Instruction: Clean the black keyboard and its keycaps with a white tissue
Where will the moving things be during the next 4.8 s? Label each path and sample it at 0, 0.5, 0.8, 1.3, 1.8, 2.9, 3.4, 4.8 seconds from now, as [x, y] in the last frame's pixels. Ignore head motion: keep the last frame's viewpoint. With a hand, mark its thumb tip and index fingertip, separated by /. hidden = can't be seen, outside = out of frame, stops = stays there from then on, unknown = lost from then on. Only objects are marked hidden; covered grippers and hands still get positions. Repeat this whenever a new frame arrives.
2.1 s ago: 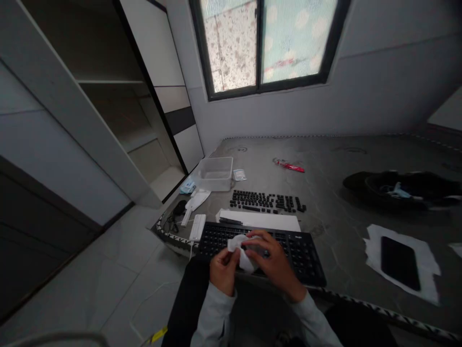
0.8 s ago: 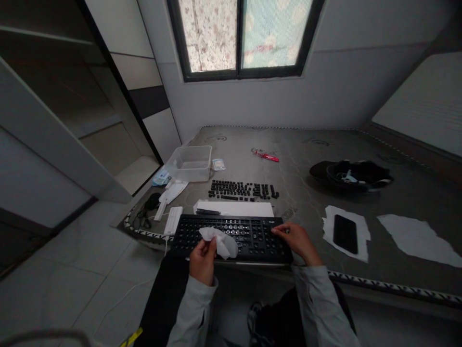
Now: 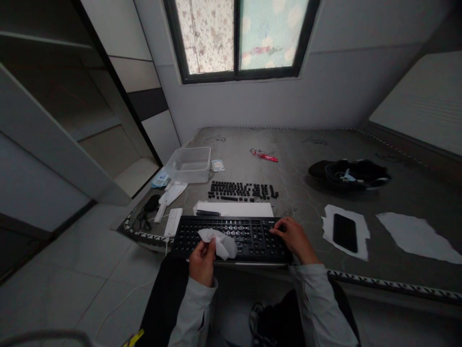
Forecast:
white tissue: [219, 243] [220, 243] [221, 243] [224, 243] [221, 243] [210, 244] [204, 243] hidden
left hand: [216, 240]/[216, 238] [217, 239]/[216, 237] [218, 240]/[217, 237] [221, 240]/[220, 237] [217, 240]/[218, 236] [203, 243]/[209, 236] [199, 240]/[202, 234] unknown

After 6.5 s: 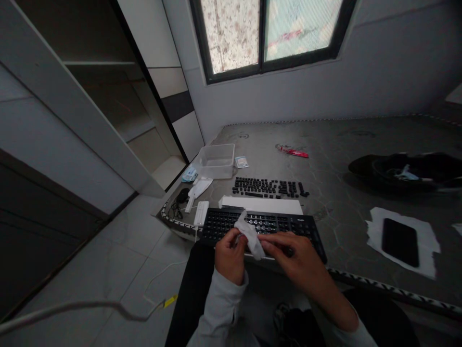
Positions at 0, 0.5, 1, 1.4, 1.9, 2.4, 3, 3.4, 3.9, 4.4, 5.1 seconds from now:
white tissue: [250, 236] [259, 248] [262, 237] [268, 248] [264, 240] [266, 243] [265, 239] [257, 229] [258, 232] [259, 234] [253, 228]
left hand: [249, 235]/[251, 235] [259, 239]/[262, 236] [260, 233]/[257, 233] [267, 237]/[263, 236] [264, 234]/[261, 235] [261, 236]/[262, 243] [259, 235]/[261, 240] [254, 231]/[255, 234] [261, 236]/[259, 238] [254, 230]/[256, 235] [246, 227]/[247, 228]
right hand: [265, 241]/[256, 238] [256, 240]/[247, 228] [263, 226]/[259, 228] [265, 226]/[258, 223] [263, 232]/[258, 225] [263, 242]/[259, 231] [265, 227]/[261, 228] [266, 232]/[262, 231] [261, 237]/[263, 235] [264, 234]/[261, 232] [272, 227]/[271, 225]

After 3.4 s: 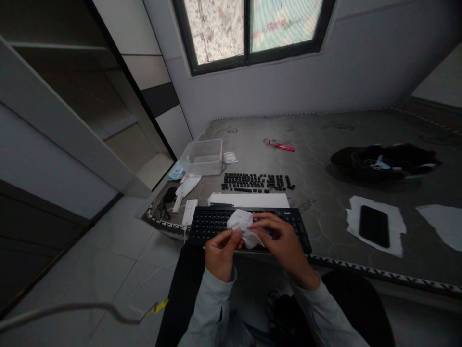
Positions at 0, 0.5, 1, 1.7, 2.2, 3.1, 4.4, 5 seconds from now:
black keycap: hidden hidden [250, 228] [256, 223] [298, 213] [289, 225] stops
left hand: [241, 230]/[242, 233] [248, 235]/[246, 236] [240, 230]/[243, 233] [233, 227]/[235, 227] stops
right hand: [253, 230]/[249, 229] [248, 236]/[250, 234] [251, 233]/[248, 231] [259, 224]/[258, 222] [299, 216]/[297, 215] [290, 227]/[288, 227] [290, 226]/[290, 226] [289, 229]/[287, 228]

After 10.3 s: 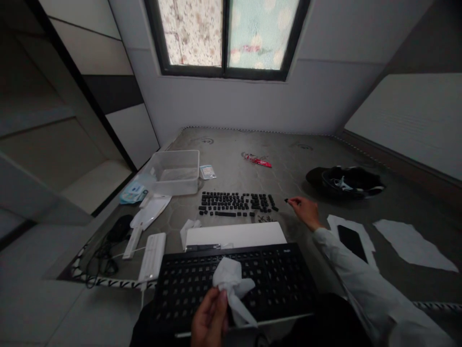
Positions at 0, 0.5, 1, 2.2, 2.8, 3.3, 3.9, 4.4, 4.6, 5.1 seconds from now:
white tissue: [233, 285] outside outside hidden hidden hidden outside outside outside hidden
black keycap: [287, 200] [290, 328] hidden hidden hidden hidden hidden hidden hidden hidden
left hand: [225, 294]/[225, 291] outside/[228, 334] unknown
right hand: [290, 201]/[291, 202] [301, 340]/[295, 326] outside unknown

